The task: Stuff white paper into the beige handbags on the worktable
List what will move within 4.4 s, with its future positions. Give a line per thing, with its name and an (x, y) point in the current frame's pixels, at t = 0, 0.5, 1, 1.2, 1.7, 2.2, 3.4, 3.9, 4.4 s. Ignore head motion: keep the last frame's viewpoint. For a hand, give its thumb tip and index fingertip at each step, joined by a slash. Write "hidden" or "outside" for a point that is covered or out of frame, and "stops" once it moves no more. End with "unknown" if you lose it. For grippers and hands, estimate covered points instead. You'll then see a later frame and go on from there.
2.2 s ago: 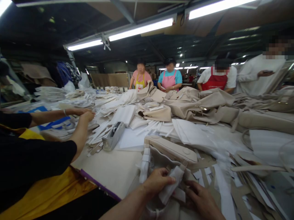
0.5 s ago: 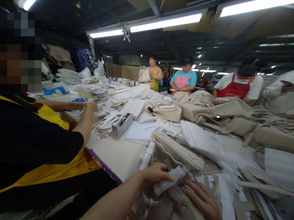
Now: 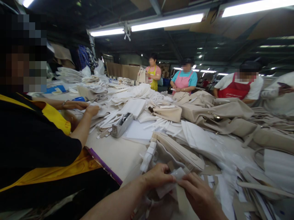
beige handbag: (171, 176) (168, 175) (166, 176) (166, 175) (165, 175) (168, 171) (173, 171) (169, 168) (169, 169)
white foam strap wrap: (171, 182) (171, 181) (172, 184) (171, 184) (170, 184) (170, 182) (177, 185) (177, 184) (177, 182)
left hand: (175, 181)/(178, 178) (174, 182)/(179, 177) (176, 178)/(178, 178) (176, 179)/(179, 179) (176, 180)/(178, 180) (178, 179)/(178, 178) (180, 183)/(181, 185) (179, 181)/(179, 182) (181, 179)/(180, 180)
right hand: (185, 185)/(178, 186) (180, 173)/(181, 175) (179, 174)/(176, 171) (179, 174)/(174, 170) (179, 172)/(176, 173) (188, 186)/(176, 177) (187, 187)/(187, 197) (184, 186)/(186, 193) (182, 183)/(185, 191)

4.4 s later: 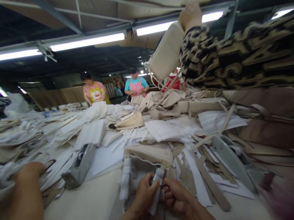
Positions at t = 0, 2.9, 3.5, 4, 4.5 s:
beige handbag: (146, 178) (142, 173) (146, 182) stops

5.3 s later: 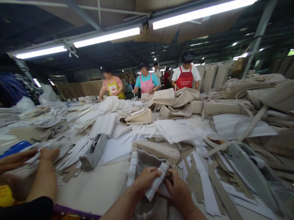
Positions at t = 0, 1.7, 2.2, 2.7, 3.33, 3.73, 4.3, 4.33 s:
beige handbag: (154, 175) (143, 155) (150, 182) (146, 176) (147, 170) (149, 166) (140, 162) (137, 160)
left hand: (162, 171)/(163, 176) (94, 138)/(108, 133) outside/(120, 201) (124, 182)/(130, 182) (131, 187)/(134, 162) (145, 186)/(147, 165) unknown
right hand: (167, 177)/(166, 172) (171, 137)/(179, 126) unknown

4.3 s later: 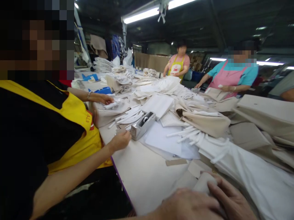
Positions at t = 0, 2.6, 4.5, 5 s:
beige handbag: (193, 188) (191, 188) (232, 219) outside
white paper sheet: (165, 139) (166, 140) (217, 206) (207, 209)
left hand: outside/(208, 198) (204, 213)/(199, 200) outside (224, 207)/(214, 187)
right hand: (209, 183)/(203, 177) (188, 159)/(184, 159) unknown

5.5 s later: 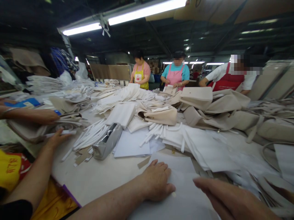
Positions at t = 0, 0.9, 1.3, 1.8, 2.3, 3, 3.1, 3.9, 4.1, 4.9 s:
beige handbag: (172, 197) (171, 192) (170, 190) (173, 191) (173, 189) (177, 190) (178, 190) (178, 190) (174, 190) (175, 191)
white paper sheet: (171, 191) (169, 195) (167, 195) (169, 196) (172, 196) (180, 199) (181, 199) (183, 199) (175, 201) (176, 200)
left hand: (177, 190)/(172, 174) (169, 182)/(164, 170) (167, 187)/(162, 174) (166, 181)/(163, 170) (164, 180)/(160, 162) (185, 207)/(176, 184) (187, 211)/(178, 183) outside/(180, 188) outside/(179, 187) outside/(174, 172)
right hand: (201, 196)/(189, 183) (173, 169)/(178, 178) (173, 168)/(178, 182) (179, 167)/(185, 184) (182, 165)/(189, 182) (182, 167)/(188, 182) (183, 168)/(189, 182) (192, 170)/(190, 172) (176, 186)/(176, 169) (176, 203)/(180, 183)

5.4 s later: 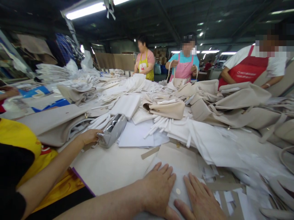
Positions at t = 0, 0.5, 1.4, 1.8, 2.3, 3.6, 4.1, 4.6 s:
beige handbag: (175, 186) (175, 187) (173, 189) (174, 191) (173, 192) (177, 187) stops
white paper sheet: (177, 196) (175, 197) (171, 205) (172, 208) (172, 206) (181, 193) (183, 196) (182, 195)
white foam tube: hidden hidden hidden hidden hidden (192, 131) (181, 142) (171, 151)
right hand: (177, 201)/(184, 180) (178, 180)/(179, 188) (181, 187)/(178, 189) (181, 191)/(179, 193) (184, 194)/(178, 198) (187, 141)/(191, 137) unknown

